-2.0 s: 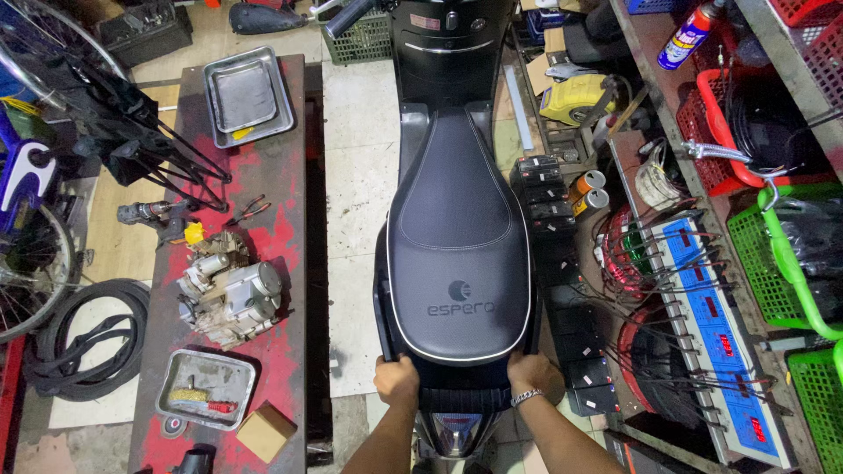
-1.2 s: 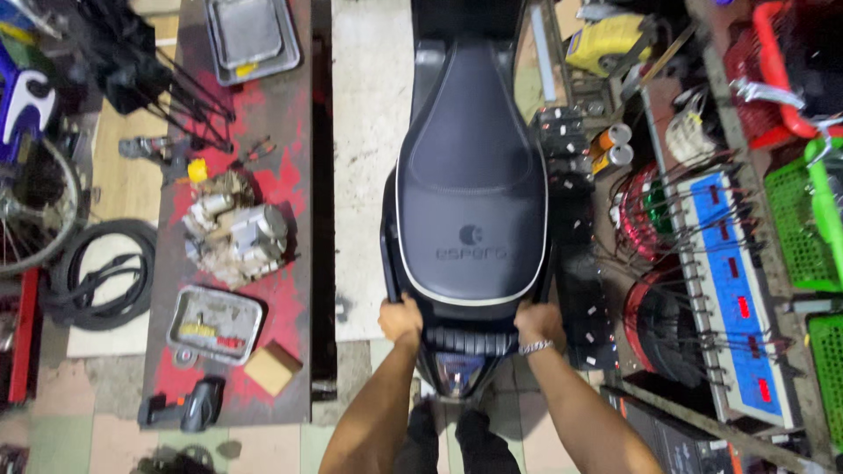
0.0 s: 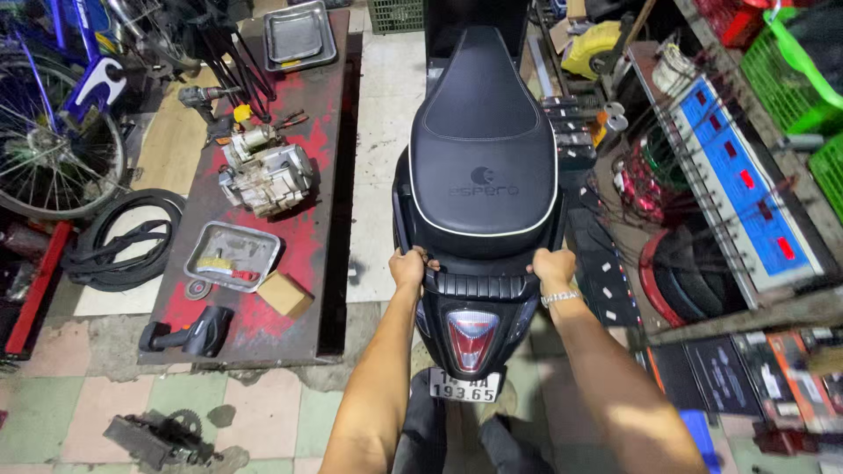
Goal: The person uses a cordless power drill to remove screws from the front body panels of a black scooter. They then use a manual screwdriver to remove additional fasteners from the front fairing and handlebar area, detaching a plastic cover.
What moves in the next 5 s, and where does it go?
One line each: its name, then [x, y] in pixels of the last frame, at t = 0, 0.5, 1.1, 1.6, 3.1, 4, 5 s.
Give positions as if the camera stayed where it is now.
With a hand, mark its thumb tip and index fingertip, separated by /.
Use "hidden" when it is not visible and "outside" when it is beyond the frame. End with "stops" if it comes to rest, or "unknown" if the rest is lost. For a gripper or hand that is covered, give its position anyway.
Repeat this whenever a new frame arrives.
black scooter: [482, 145] [473, 224] [465, 450] outside outside hidden outside
left hand: [416, 250]/[419, 249] [404, 362]/[408, 359] outside outside unknown
right hand: [543, 252]/[547, 256] [551, 366]/[544, 377] outside outside unknown

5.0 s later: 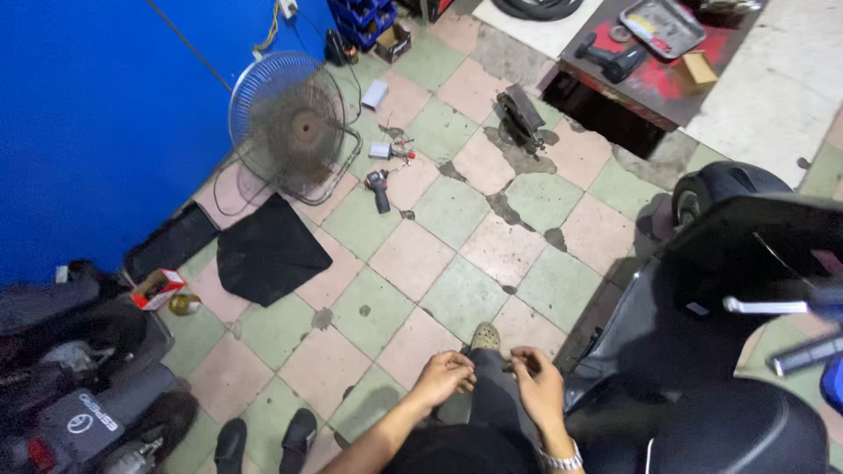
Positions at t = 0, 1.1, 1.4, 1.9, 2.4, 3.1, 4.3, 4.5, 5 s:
black scooter: [698, 355] [698, 355] [698, 355] [698, 355] [698, 355] outside outside stops
grey and red cordless drill: [378, 188] [378, 193] [393, 178] [525, 124] [675, 376] outside outside outside outside
left hand: [466, 366]/[468, 364] [390, 211]/[374, 210] [398, 192]/[391, 197] [493, 157]/[504, 174] [652, 305]/[652, 317] outside outside outside outside
right hand: [514, 357]/[511, 351] [409, 169]/[409, 170] [423, 163]/[423, 165] [517, 123]/[497, 125] [621, 340]/[633, 340] [709, 437]/[726, 448] outside outside outside

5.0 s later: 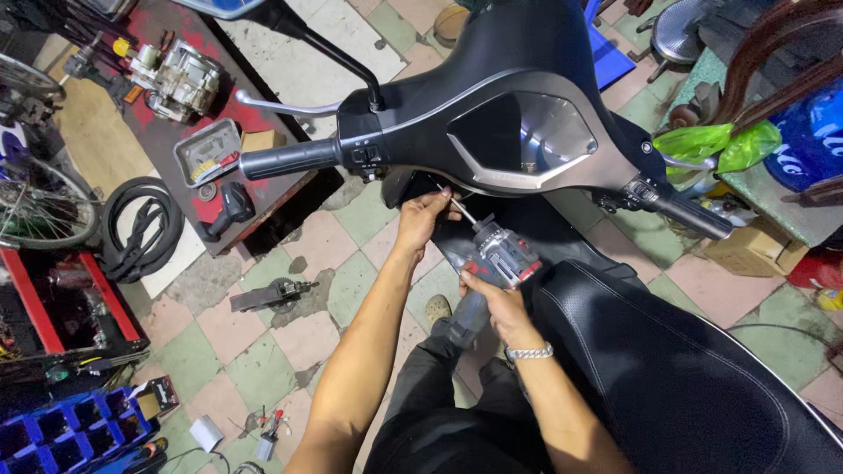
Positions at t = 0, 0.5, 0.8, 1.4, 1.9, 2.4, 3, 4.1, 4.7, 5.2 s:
grey and red cordless drill: [501, 261] [497, 263] [500, 271] [520, 310] [501, 324] [471, 281] [462, 278] [465, 280] [491, 309] [467, 277]
left hand: [448, 189]/[458, 199] [446, 189]/[457, 199] [437, 182]/[458, 198] [444, 209]/[456, 209] [472, 272]/[475, 271] [441, 242]/[449, 241] [440, 236]/[446, 239] [433, 234]/[444, 233] [457, 237]/[462, 236] [449, 256]/[458, 250]
right hand: [466, 276]/[468, 269] [468, 273]/[470, 270] [473, 276]/[472, 274] [491, 319]/[485, 314] [480, 325]/[479, 320] [455, 286]/[454, 282] [446, 281]/[445, 278] [450, 283]/[449, 282] [476, 308]/[474, 305] [449, 285]/[448, 279]

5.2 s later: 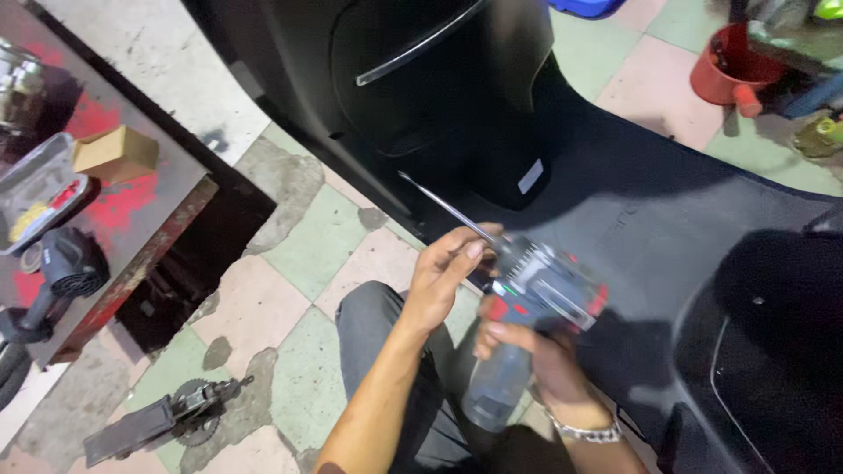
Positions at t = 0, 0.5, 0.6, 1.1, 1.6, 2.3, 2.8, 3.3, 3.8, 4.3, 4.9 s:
grey and red cordless drill: [537, 296] [461, 245] [458, 243] [462, 239] [458, 242] [468, 236] [466, 234] [467, 236] [467, 235] [463, 238] [481, 246]
left hand: [477, 247]/[496, 232] [416, 198]/[440, 188] [410, 201]/[432, 187] [407, 204]/[429, 184] [397, 212]/[427, 192] [406, 215]/[430, 192] [397, 189]/[416, 168] [408, 189]/[430, 177] [408, 191]/[430, 180] [404, 192]/[428, 178] [438, 253]/[450, 219]
right hand: [495, 329]/[487, 315] [420, 277]/[415, 269] [417, 277]/[411, 269] [416, 276]/[413, 270] [413, 278]/[413, 265] [432, 270]/[430, 259] [427, 271]/[421, 258] [421, 276]/[416, 266] [425, 249]/[419, 257] [410, 268]/[411, 264] [439, 284]/[436, 272]

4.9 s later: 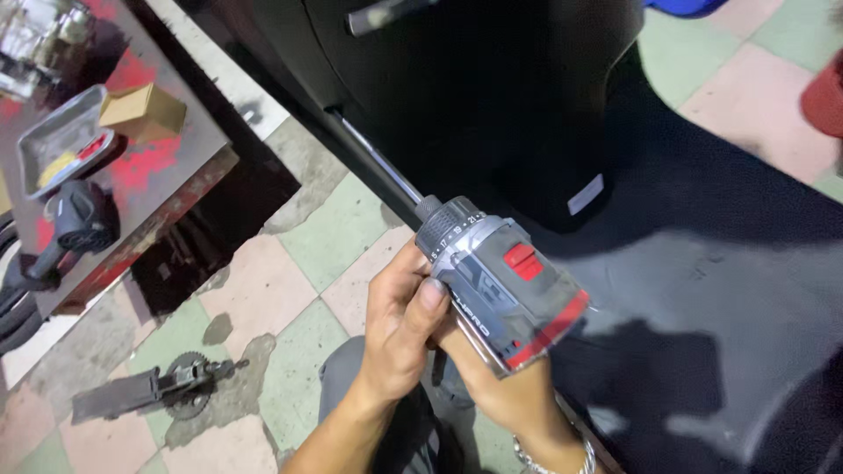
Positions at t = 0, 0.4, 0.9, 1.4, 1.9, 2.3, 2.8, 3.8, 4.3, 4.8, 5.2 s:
grey and red cordless drill: [501, 283] [491, 297] [469, 266] [494, 262] [483, 271] [491, 277] [496, 289] outside outside [670, 355] [720, 372]
left hand: [434, 290]/[464, 239] [429, 303]/[460, 250] [392, 275]/[436, 234] [415, 229]/[467, 185] [414, 181]/[476, 191] [425, 189]/[478, 187] [431, 206]/[481, 198] [542, 268]/[543, 262] unknown
right hand: [437, 322]/[437, 305] [429, 336]/[434, 328] [417, 319]/[420, 301] [422, 307]/[427, 277] [397, 301]/[402, 302] [409, 305]/[410, 302] [420, 314]/[415, 306] outside outside outside/[455, 424] outside/[484, 415]

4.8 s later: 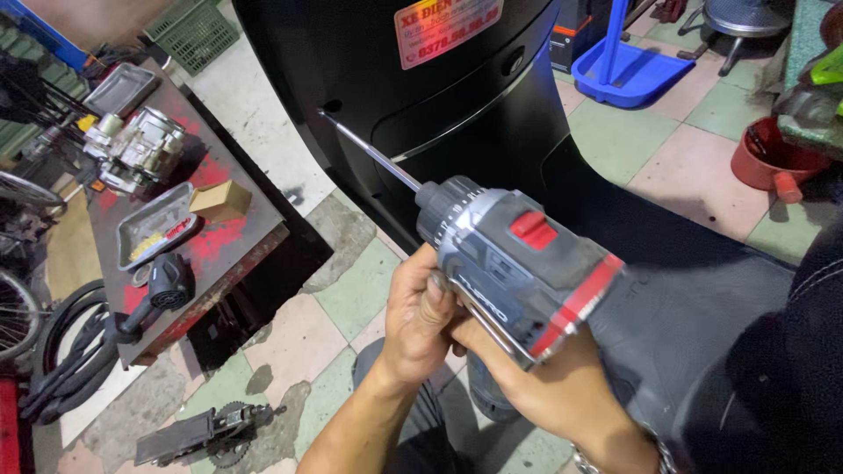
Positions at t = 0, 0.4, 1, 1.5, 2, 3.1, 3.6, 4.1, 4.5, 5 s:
black scooter: [593, 217] [593, 217] [593, 217] [593, 217] [593, 217] [593, 217] [593, 217] [593, 217] [773, 215] [658, 312]
grey and red cordless drill: [514, 263] [534, 271] [457, 226] [484, 249] [475, 289] [588, 405] outside hidden hidden hidden
left hand: [435, 293]/[478, 255] [453, 291]/[496, 259] [394, 249]/[433, 187] [405, 221]/[454, 227] [421, 192]/[447, 230] [387, 179]/[413, 193] [555, 332]/[556, 332] outside unknown
right hand: [461, 332]/[458, 311] [472, 330]/[469, 309] [446, 302]/[463, 255] [431, 301]/[438, 280] [416, 359]/[429, 325] [506, 422]/[481, 421] outside unknown

